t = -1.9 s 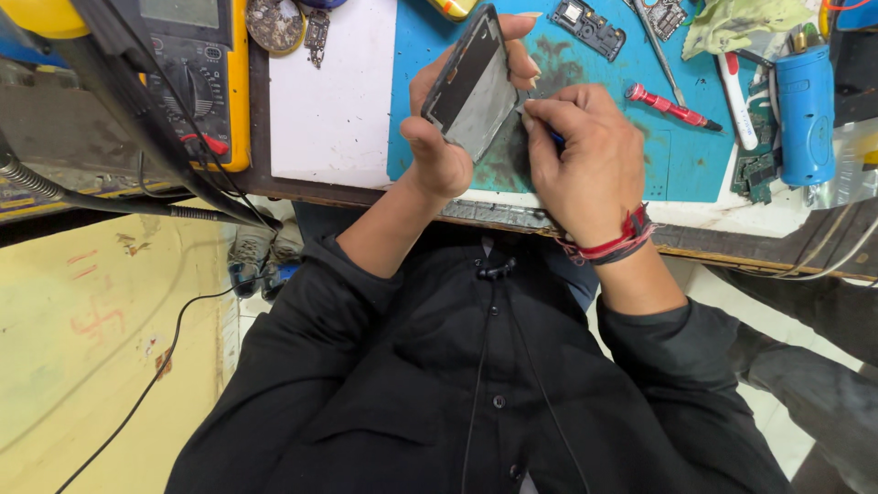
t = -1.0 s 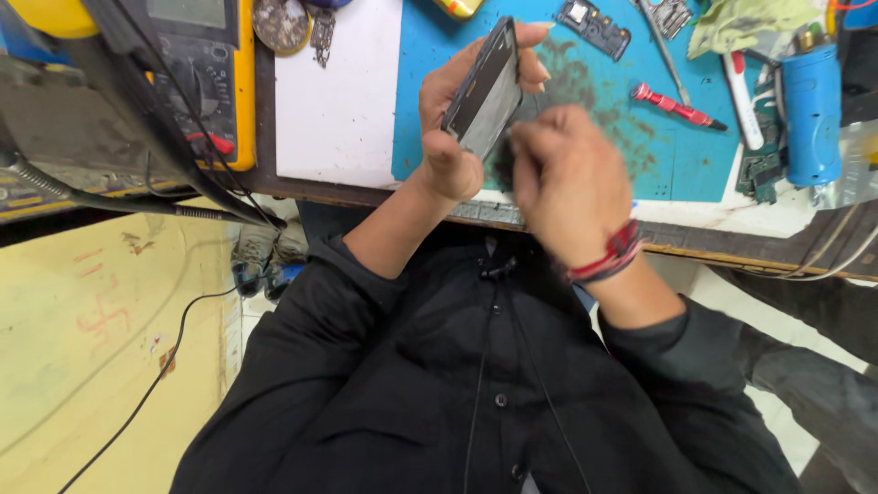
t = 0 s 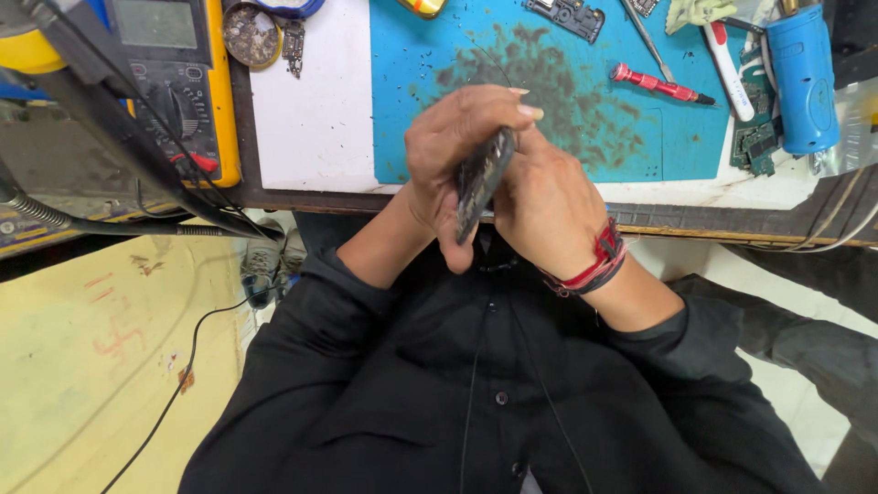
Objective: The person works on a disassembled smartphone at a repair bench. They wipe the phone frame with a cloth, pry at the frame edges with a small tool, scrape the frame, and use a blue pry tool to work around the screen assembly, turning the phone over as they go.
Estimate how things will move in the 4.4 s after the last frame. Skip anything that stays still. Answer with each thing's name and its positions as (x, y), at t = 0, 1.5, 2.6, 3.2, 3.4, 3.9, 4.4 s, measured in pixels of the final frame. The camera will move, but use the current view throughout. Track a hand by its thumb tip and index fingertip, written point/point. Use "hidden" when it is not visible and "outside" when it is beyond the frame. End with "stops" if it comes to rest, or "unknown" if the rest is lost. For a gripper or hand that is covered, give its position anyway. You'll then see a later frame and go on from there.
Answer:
smartphone frame with grey back plate: (483, 181) (440, 190) (457, 173) (455, 173) (457, 172) (460, 171) (465, 162)
blue utility knife: hidden hidden hidden (651, 130) (643, 182) (634, 207) (630, 159)
left hand: (453, 278)/(523, 114) (462, 230)/(432, 181) (480, 215)/(457, 165) (481, 215)/(451, 162) (481, 214)/(451, 161) (481, 217)/(454, 166) (481, 210)/(458, 159)
right hand: (500, 185)/(493, 168) (519, 157)/(504, 148) (522, 136)/(515, 127) (543, 130)/(517, 116) (536, 159)/(513, 142) (513, 173)/(490, 161) (518, 182)/(504, 174)

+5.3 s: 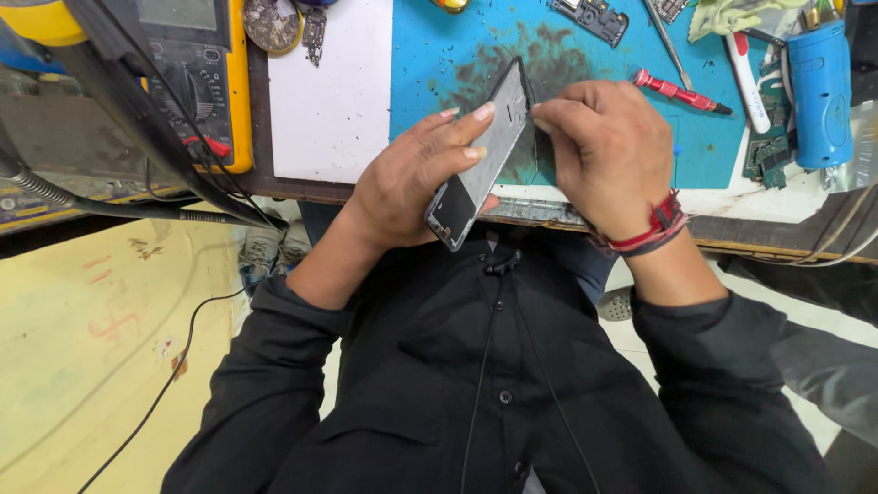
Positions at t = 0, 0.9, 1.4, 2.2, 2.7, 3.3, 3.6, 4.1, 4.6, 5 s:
smartphone frame with grey back plate: (480, 155) (488, 158) (486, 158) (490, 159) (499, 172) (472, 94) (482, 97) (511, 83) (520, 74) (521, 76)
blue utility knife: hidden hidden (576, 124) (567, 134) (562, 141) (597, 164) (581, 118) (577, 93) (548, 101) (525, 107)
left hand: (498, 202)/(473, 148) (497, 201)/(483, 161) (497, 200)/(484, 160) (496, 198)/(487, 164) (493, 201)/(498, 189) (485, 87)/(508, 73) (482, 105)/(460, 78) (490, 105)/(476, 91) (489, 118)/(484, 95) (486, 125)/(481, 97)
right hand: (556, 126)/(547, 120) (551, 122)/(547, 112) (551, 117)/(552, 106) (548, 119)/(545, 109) (540, 145)/(535, 136) (579, 158)/(579, 140) (563, 117)/(561, 100) (557, 82)/(554, 65) (547, 94)/(542, 79) (535, 117)/(530, 100)

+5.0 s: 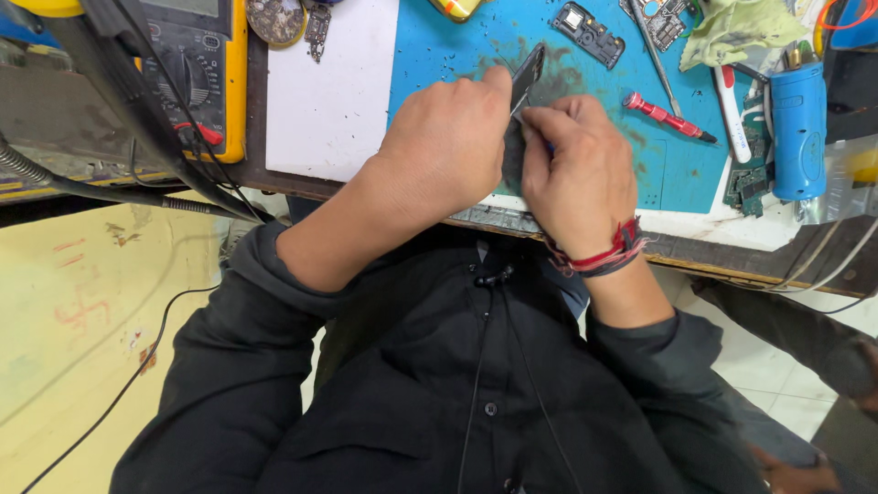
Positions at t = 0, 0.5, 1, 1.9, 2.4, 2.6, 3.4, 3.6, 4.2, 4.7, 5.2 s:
smartphone frame with grey back plate: (520, 91) (520, 86) (508, 60) (515, 58) (519, 57) (519, 55) (512, 66) stops
blue utility knife: (523, 121) hidden hidden (567, 91) hidden hidden hidden (619, 196) (600, 222) (575, 252) (537, 236)
left hand: (483, 135)/(480, 108) (483, 141)/(481, 105) (481, 96)/(472, 74) (484, 110)/(477, 80) (484, 113)/(480, 81) (483, 109)/(481, 75) stops
right hand: (531, 132)/(528, 114) (489, 201)/(483, 186) (509, 185)/(508, 167) (554, 74)/(549, 65) (557, 70)/(550, 62) (547, 82)/(538, 71) (524, 113)/(515, 102) (509, 136)/(501, 121) (496, 180)/(492, 171) (475, 211)/(465, 192) (468, 209)/(463, 194)

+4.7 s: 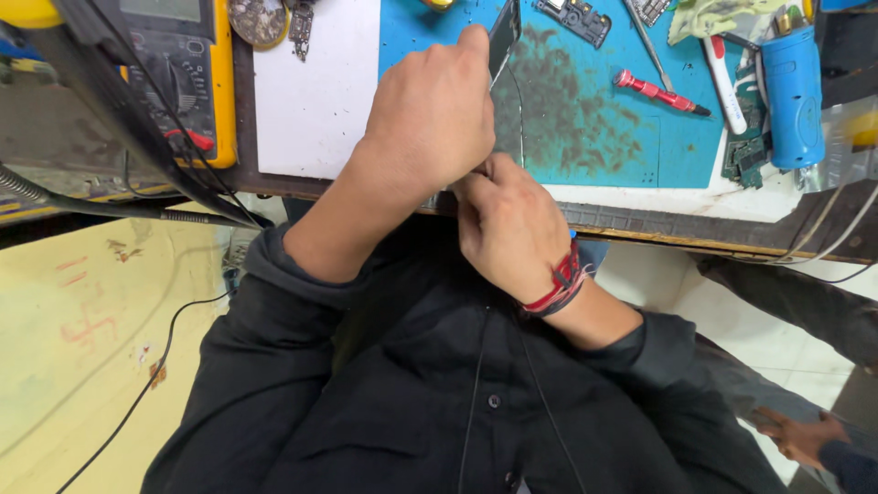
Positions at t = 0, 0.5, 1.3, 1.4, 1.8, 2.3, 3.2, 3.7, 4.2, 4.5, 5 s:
smartphone frame with grey back plate: (501, 44) (501, 49) (498, 49) (498, 52) (496, 52) (496, 53) (502, 121) (492, 115) (515, 115) (512, 130) (512, 131)
blue utility knife: (572, 235) (532, 220) (469, 198) (470, 198) (470, 199) (470, 201) (693, 49) (699, 71) stops
pale green cloth: (720, 16) (720, 16) (720, 16) (720, 16) (720, 16) (720, 16) (720, 16) (757, 4) (615, 144) (593, 137) (581, 122)
left hand: (472, 95)/(462, 68) (474, 93)/(467, 64) (475, 88)/(470, 52) (475, 91)/(471, 47) (477, 88)/(474, 33) (479, 85)/(475, 35) (476, 138)/(488, 110) (501, 218)/(523, 188) (525, 162)/(524, 79) (513, 179)/(516, 110) (515, 184)/(520, 118)
right hand: (470, 201)/(458, 183) (462, 199)/(457, 185) (458, 200)/(451, 186) (459, 197)/(452, 185) (459, 202)/(452, 192) (454, 204)/(450, 190) (699, 60)/(716, 32) (792, 4)/(788, 10) (599, 169)/(620, 156) (581, 151)/(595, 139) (573, 141)/(578, 139)

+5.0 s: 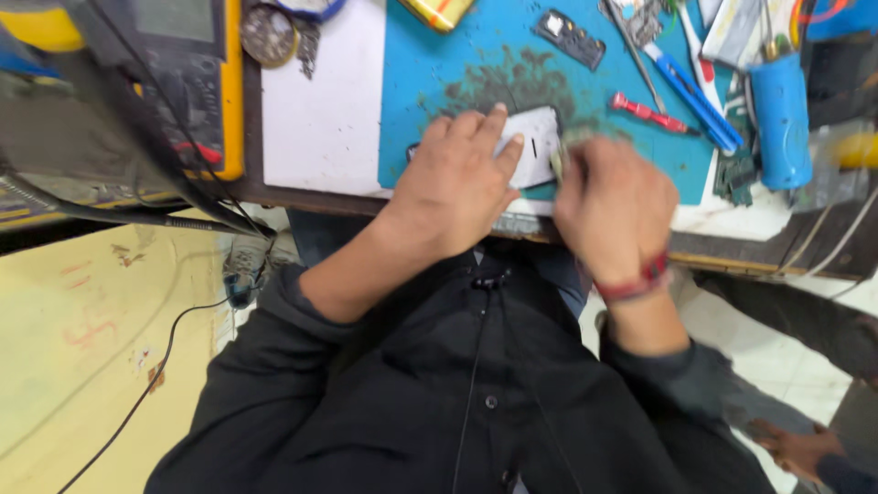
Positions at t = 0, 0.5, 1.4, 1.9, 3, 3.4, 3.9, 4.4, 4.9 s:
smartphone frame with grey back plate: (510, 148) (510, 147) (508, 159) (504, 166) (507, 168) (507, 168) (465, 160) (455, 153) (451, 159)
pale green cloth: (573, 145) (568, 138) (639, 167) (490, 115) (487, 103) (565, 142) (437, 117) (441, 96) (426, 111)
left hand: (512, 198)/(517, 136) (512, 199)/(517, 137) (533, 228)/(547, 185) (537, 224)/(533, 202) (539, 224)/(532, 206) (537, 223)/(530, 202) (538, 217)/(531, 195) (536, 224)/(520, 206) (538, 220)/(526, 204)
right hand: (569, 158)/(574, 156) (569, 147)/(573, 147) (619, 167)/(633, 153) (518, 141)/(513, 127) (509, 142)/(525, 127) (578, 173)/(597, 159) (481, 129)/(470, 116) (464, 109)/(479, 109) (453, 114)/(455, 105)

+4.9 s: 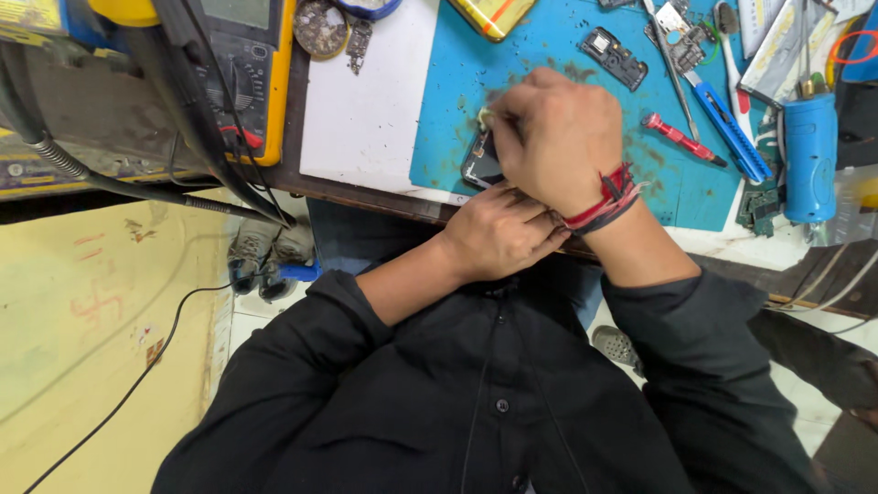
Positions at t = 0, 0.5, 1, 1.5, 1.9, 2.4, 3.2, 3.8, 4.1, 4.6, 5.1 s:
smartphone frame with grey back plate: (484, 165) (485, 166) (487, 164) (492, 160) (492, 160) (486, 160) (482, 167) (479, 164) (480, 169) (530, 166) (484, 162)
pale green cloth: (487, 118) (485, 121) (480, 132) (500, 136) (512, 120) (500, 112) (478, 128) (487, 111) (474, 127) (576, 151) (487, 115)
right hand: (493, 121)/(496, 112) (491, 126)/(494, 117) (496, 136)/(486, 125) (508, 137)/(510, 132) (519, 124)/(528, 123) (510, 120)/(519, 119) (494, 132)/(488, 128) (495, 115)/(503, 116) (491, 134)/(481, 131) (577, 150)/(590, 161) (495, 120)/(506, 121)

